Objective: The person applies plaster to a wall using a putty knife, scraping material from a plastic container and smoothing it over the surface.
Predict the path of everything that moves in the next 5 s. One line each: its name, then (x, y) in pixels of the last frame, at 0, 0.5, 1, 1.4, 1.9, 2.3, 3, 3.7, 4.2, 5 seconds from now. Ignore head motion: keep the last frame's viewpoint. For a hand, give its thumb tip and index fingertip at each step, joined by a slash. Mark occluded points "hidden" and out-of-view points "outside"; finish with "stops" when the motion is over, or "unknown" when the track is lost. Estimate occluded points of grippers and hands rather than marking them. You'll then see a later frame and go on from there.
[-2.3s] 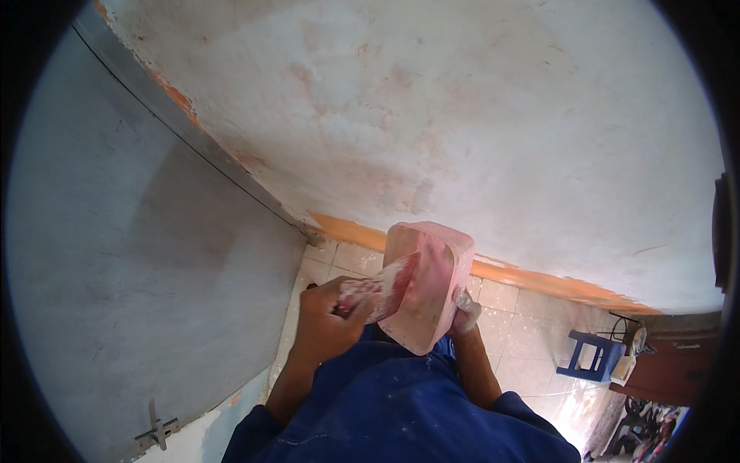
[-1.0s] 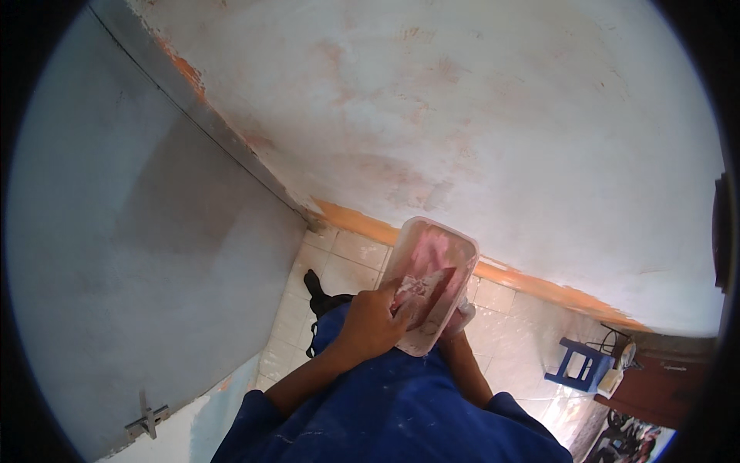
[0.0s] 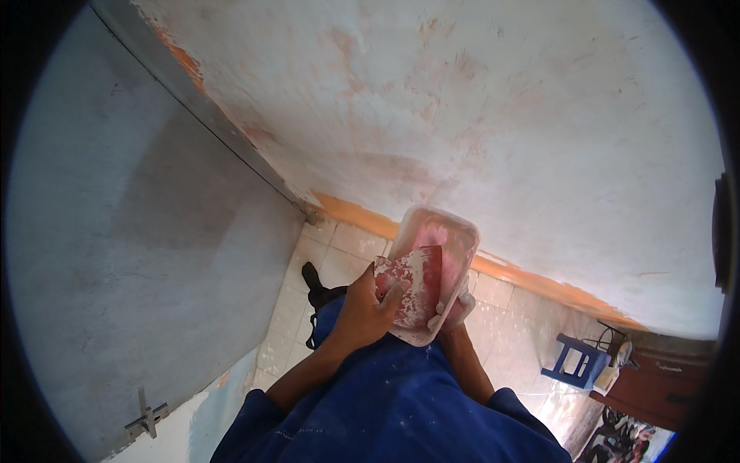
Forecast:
red plastic putty knife: (409, 285) (421, 283) (430, 282) (431, 281) (435, 285) (436, 289) (432, 284) (416, 292) (410, 294) (369, 233)
pink translucent plastic container: (430, 275) (433, 267) (435, 270) (435, 273) (435, 274) (432, 278) (432, 279) (418, 287) (421, 289) (428, 273)
left hand: (405, 285)/(396, 269) (419, 310)/(401, 261) (429, 323)/(409, 266) (434, 314)/(406, 258) (437, 316)/(413, 257) (443, 326)/(421, 253) (439, 308)/(415, 268) (423, 311)/(424, 295) (415, 311)/(412, 286) (361, 244)/(368, 228)

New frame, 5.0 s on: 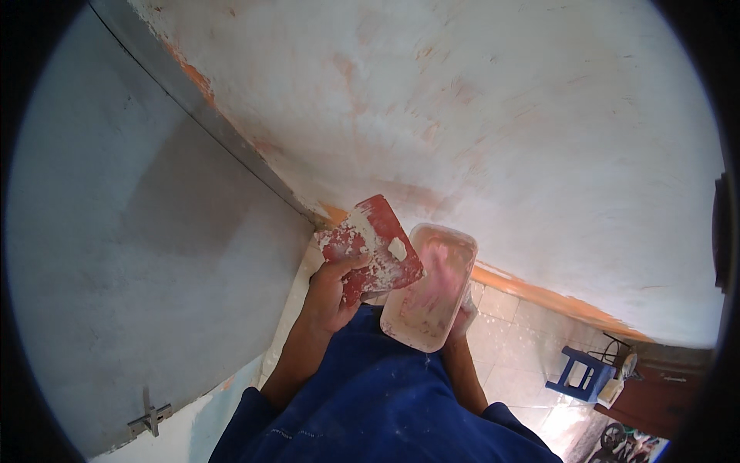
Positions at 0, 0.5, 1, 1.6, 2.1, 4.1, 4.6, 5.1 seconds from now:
red plastic putty knife: (371, 249) (368, 203) (375, 159) (379, 130) (334, 72) (380, 119) (408, 80) outside
pink translucent plastic container: (429, 287) (438, 287) (456, 282) (458, 276) (455, 287) hidden (448, 293) (448, 297)
left hand: (364, 260)/(371, 244) (368, 203)/(370, 192) (390, 153)/(384, 142) (396, 130)/(385, 127) (333, 57)/(313, 63) (403, 128)/(392, 112) (422, 60)/(409, 56) unknown
right hand: (471, 290)/(446, 263) (477, 291)/(451, 264) (492, 284)/(468, 256) (491, 273)/(469, 248) (491, 285)/(466, 253) unknown

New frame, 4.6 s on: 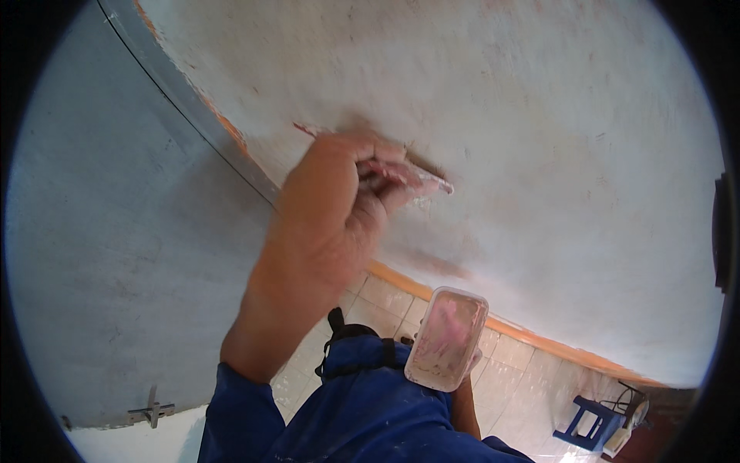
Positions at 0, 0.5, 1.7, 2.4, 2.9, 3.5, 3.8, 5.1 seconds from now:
red plastic putty knife: (379, 166) (260, 29) (345, 181) (359, 238) (360, 179) (350, 243) (361, 207) (335, 163)
left hand: (393, 146)/(380, 145) (258, 6)/outside (347, 170)/(346, 161) (361, 240)/(359, 225) (363, 166)/(362, 170) (356, 246)/(352, 227) (366, 208)/(364, 200) (327, 149)/(327, 147)
right hand: (478, 340)/(457, 309) (478, 348)/(457, 315) (475, 355)/(456, 321) (475, 353)/(458, 322) (478, 349)/(460, 318) stops

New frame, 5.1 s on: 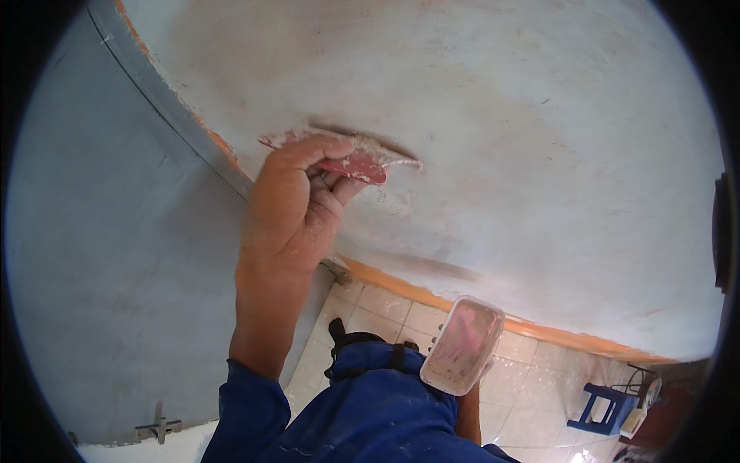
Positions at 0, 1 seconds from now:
red plastic putty knife: (345, 156) (351, 189)
left hand: (336, 142)/(335, 141) (341, 199)/(334, 181)

